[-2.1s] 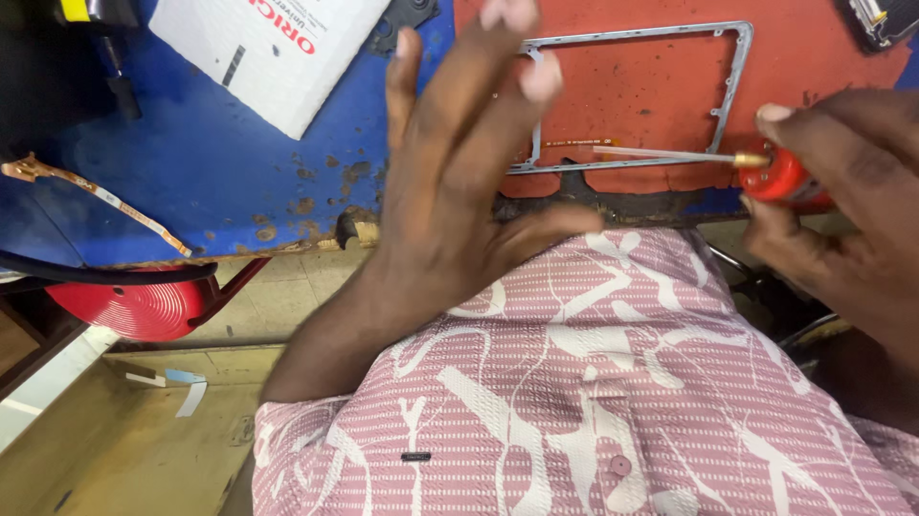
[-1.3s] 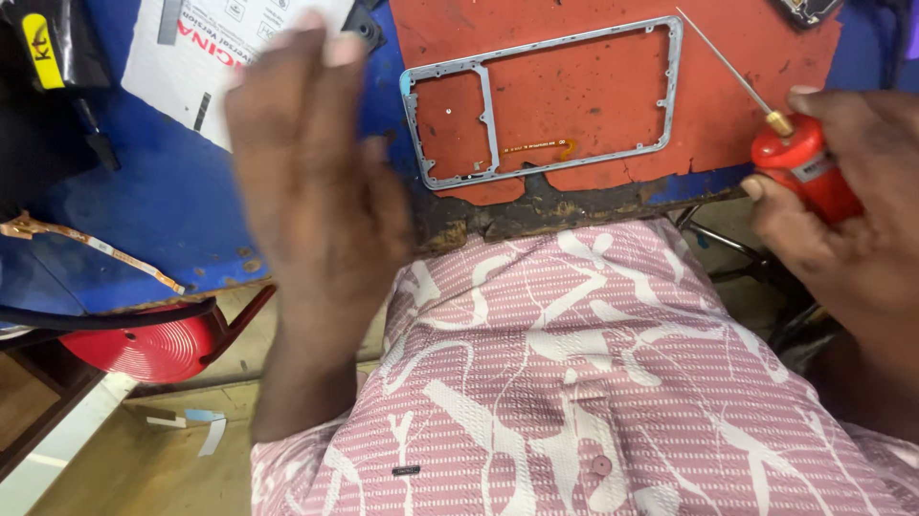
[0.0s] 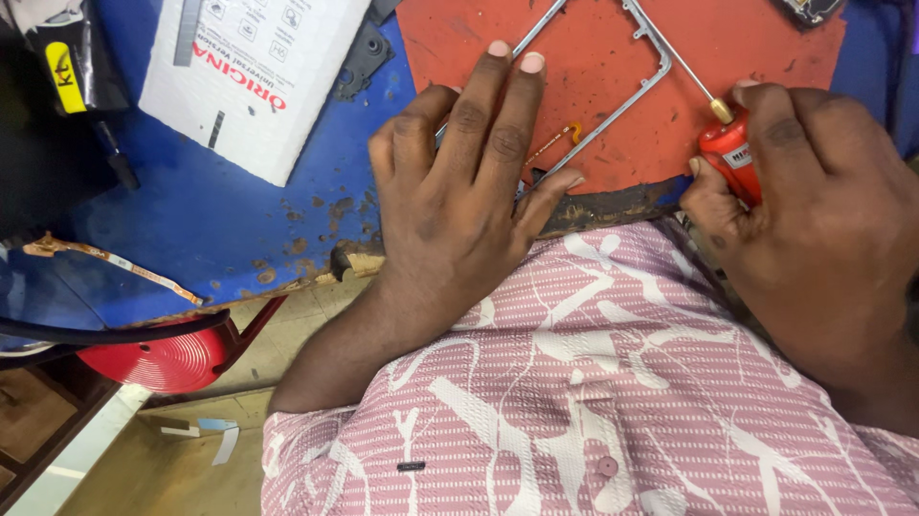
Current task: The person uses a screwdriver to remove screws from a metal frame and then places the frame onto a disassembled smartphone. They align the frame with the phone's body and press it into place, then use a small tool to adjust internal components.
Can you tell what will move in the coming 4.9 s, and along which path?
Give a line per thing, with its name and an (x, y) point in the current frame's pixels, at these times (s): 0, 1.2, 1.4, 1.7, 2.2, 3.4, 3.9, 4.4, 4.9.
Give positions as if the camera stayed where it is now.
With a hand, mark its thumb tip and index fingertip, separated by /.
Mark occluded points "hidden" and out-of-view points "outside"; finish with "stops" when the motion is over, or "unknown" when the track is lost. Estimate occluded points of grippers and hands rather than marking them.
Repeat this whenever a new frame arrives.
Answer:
red needle-tip glue bottle: (735, 158) (729, 144) (731, 144) (726, 136) (718, 134) hidden hidden hidden (761, 108)
silver-blue metal phone frame: (553, 83) (555, 84) (555, 84) (554, 84) (551, 86) (539, 98) (535, 102) (537, 104) (552, 93)
left hand: (580, 174)/(525, 72) (584, 176)/(524, 70) (584, 174)/(524, 72) (582, 174)/(522, 68) (578, 177)/(519, 74) (557, 166)/(524, 76) (556, 163)/(520, 75) (560, 166)/(522, 77) (572, 182)/(535, 94)
right hand: (712, 161)/(748, 103) (710, 152)/(744, 90) (710, 152)/(751, 97) (706, 148)/(740, 85) (706, 140)/(740, 83) (764, 73)/(779, 15) (747, 82)/(771, 19) (764, 60)/outside (739, 136)/(769, 62)

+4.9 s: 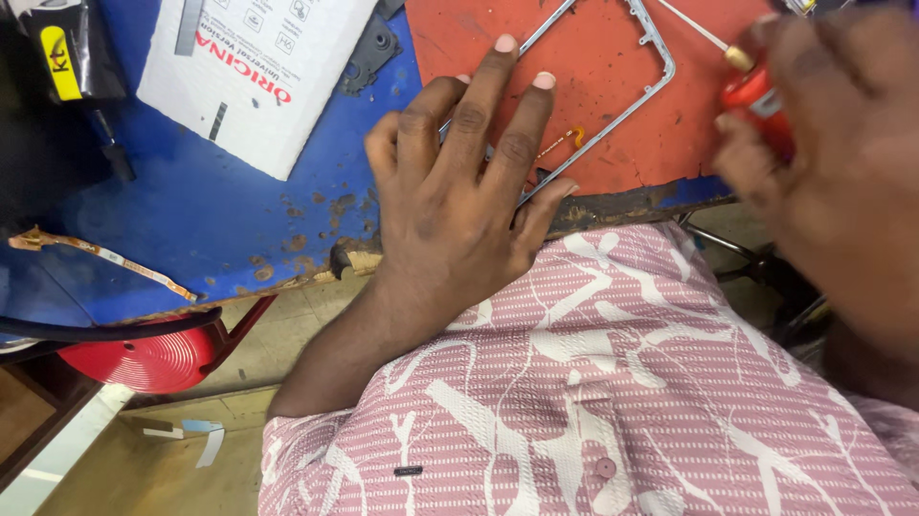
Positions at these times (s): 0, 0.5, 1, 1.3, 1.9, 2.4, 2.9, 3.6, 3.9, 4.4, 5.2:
red needle-tip glue bottle: (761, 107) (738, 152) (745, 182) (753, 194) (757, 208) (772, 167) (773, 169) (766, 161) (731, 195) (760, 173) (782, 132)
silver-blue metal phone frame: (557, 86) (560, 84) (563, 81) (563, 82) (560, 82) (494, 111) stops
left hand: (573, 177)/(540, 87) (569, 170)/(537, 88) (573, 171)/(537, 83) (571, 171)/(537, 85) (564, 169)/(532, 81) (481, 179)/(532, 81) (478, 177)/(523, 72) (479, 179)/(527, 69) (474, 178)/(525, 71) (474, 178)/(522, 66) (473, 176)/(526, 63)
right hand: (739, 135)/(770, 61) (709, 162)/(749, 95) (714, 189)/(757, 123) (721, 197)/(766, 133) (727, 222)/(765, 155) (760, 171)/(759, 119) (778, 176)/(751, 123) (775, 160)/(742, 112) (743, 183)/(719, 137) (758, 163)/(757, 115) (769, 150)/(782, 91)

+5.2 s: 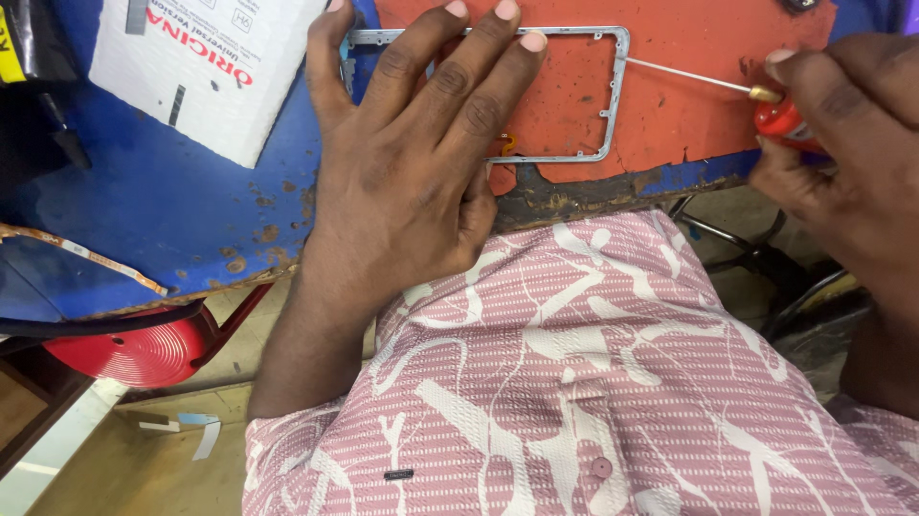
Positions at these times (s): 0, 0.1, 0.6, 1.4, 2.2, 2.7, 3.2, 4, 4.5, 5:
red needle-tip glue bottle: (784, 123) (790, 115) (802, 110) (796, 107) (730, 112) (737, 115) (839, 121) (789, 107) (777, 113) (765, 114)
silver-blue metal phone frame: (482, 95) (484, 94) (491, 97) (488, 102) (514, 115) (520, 118) (552, 114) stops
left hand: (466, 167)/(522, 46) (466, 167)/(522, 44) (475, 164)/(533, 41) (473, 169)/(530, 44) (480, 175)/(428, 66) (486, 180)/(428, 73) (517, 184)/(474, 69) stops
right hand: (769, 142)/(785, 81) (770, 137)/(795, 84) (767, 134)/(791, 83) (766, 124)/(796, 66) (735, 130)/(727, 61) (731, 123)/(740, 74) (784, 135)/(817, 76) (780, 128)/(802, 66) (797, 150)/(793, 82) (769, 145)/(768, 80)

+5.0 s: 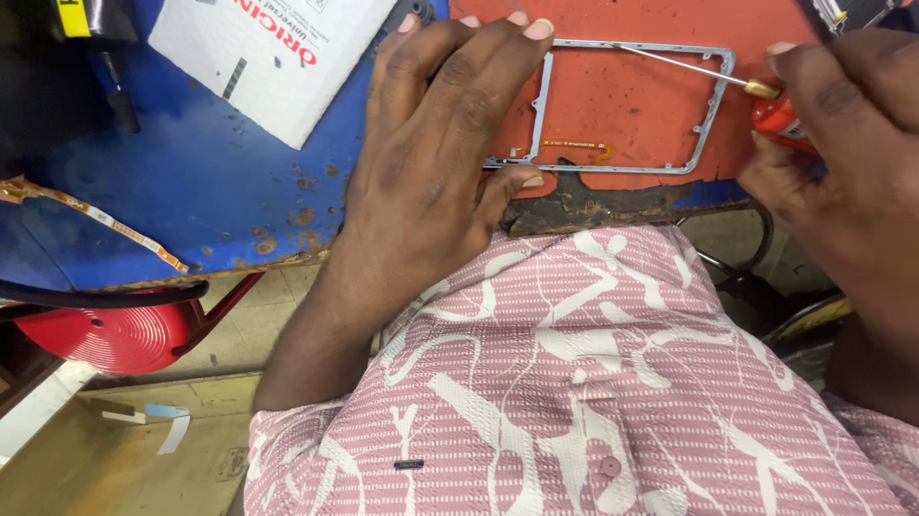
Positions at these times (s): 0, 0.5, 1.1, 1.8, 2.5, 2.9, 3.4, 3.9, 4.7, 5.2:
red needle-tip glue bottle: (781, 122) (723, 113) (728, 118) (753, 130) (692, 116) (739, 133) (650, 219) (617, 221) (644, 247) (662, 251)
silver-blue metal phone frame: (592, 106) (598, 107) (597, 109) (596, 122) (592, 132) (590, 137) (581, 49) (587, 46) stops
left hand: (534, 176)/(524, 51) (506, 180)/(504, 63) (513, 176)/(508, 69) (495, 189)/(485, 83) (478, 189)/(477, 97) (498, 182)/(485, 85) (543, 203)/(476, 61) (536, 187)/(468, 72) (529, 194)/(470, 89) (529, 197)/(478, 86)
right hand: (780, 152)/(789, 88) (728, 147)/(731, 60) (752, 138)/(746, 71) (737, 160)/(774, 87) (712, 147)/(698, 69) (708, 152)/(723, 87) (629, 227)/(628, 152) (603, 234)/(609, 155) (630, 267)/(635, 184) (654, 278)/(656, 186)

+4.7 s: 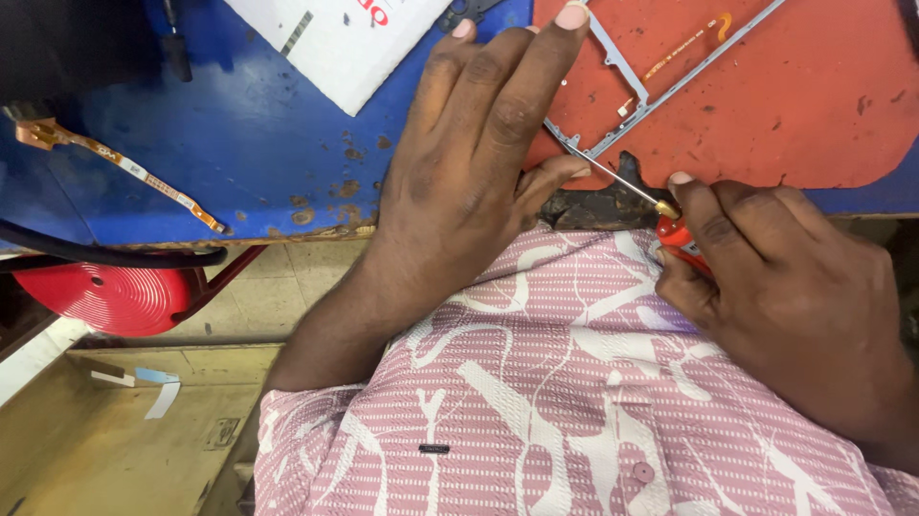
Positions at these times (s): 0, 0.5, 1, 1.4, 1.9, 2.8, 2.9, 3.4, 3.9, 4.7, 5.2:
red needle-tip glue bottle: (684, 244) (701, 250) (699, 233) (757, 207) (737, 204) (730, 216) (725, 216) (724, 213) (723, 215) (713, 218) (691, 263)
silver-blue metal phone frame: (675, 20) (673, 23) (678, 22) (660, 23) (677, 35) (674, 37) (670, 37) (678, 56) (684, 70) (694, 83) (698, 78)
left hand: (576, 179)/(546, 54) (576, 181)/(556, 51) (571, 179)/(551, 58) (589, 181)/(563, 50) (563, 182)/(573, 94) (564, 185)/(566, 101) (565, 184)/(564, 100) (530, 179)/(566, 89) (521, 171)/(568, 102) (534, 159)/(569, 104) (532, 170)/(564, 94)
right hand: (665, 263)/(683, 178) (688, 277)/(704, 182) (683, 260)/(700, 172) (743, 212)/(755, 142) (743, 203)/(736, 142) (724, 227)/(729, 152) (719, 238)/(727, 154) (719, 228)/(719, 150) (725, 222)/(713, 150) (714, 237)/(698, 158) (668, 292)/(682, 207)

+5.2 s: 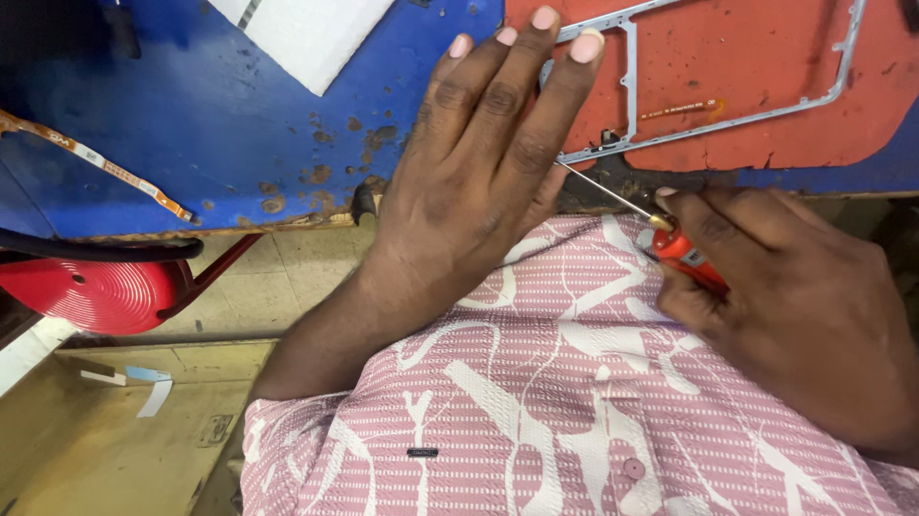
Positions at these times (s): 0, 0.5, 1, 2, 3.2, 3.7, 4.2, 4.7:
red needle-tip glue bottle: (688, 258) (688, 262) (681, 261) (724, 264) (727, 256) (841, 217) (754, 241) (825, 223)
silver-blue metal phone frame: (695, 67) (691, 62) (656, 30) stops
left hand: (524, 164)/(556, 86) (541, 178)/(549, 79) (551, 181)/(520, 81) (554, 275)/(546, 264) (555, 199)/(554, 201) (365, 133)/(388, 102) (608, 180)/(610, 166) (455, 161)/(448, 128)
right hand: (664, 288)/(678, 200) (655, 297)/(671, 204) (643, 301)/(659, 208) (701, 280)/(687, 230) (713, 259)/(707, 211) (785, 219)/(833, 149) (736, 251)/(735, 189) (782, 222)/(794, 163)

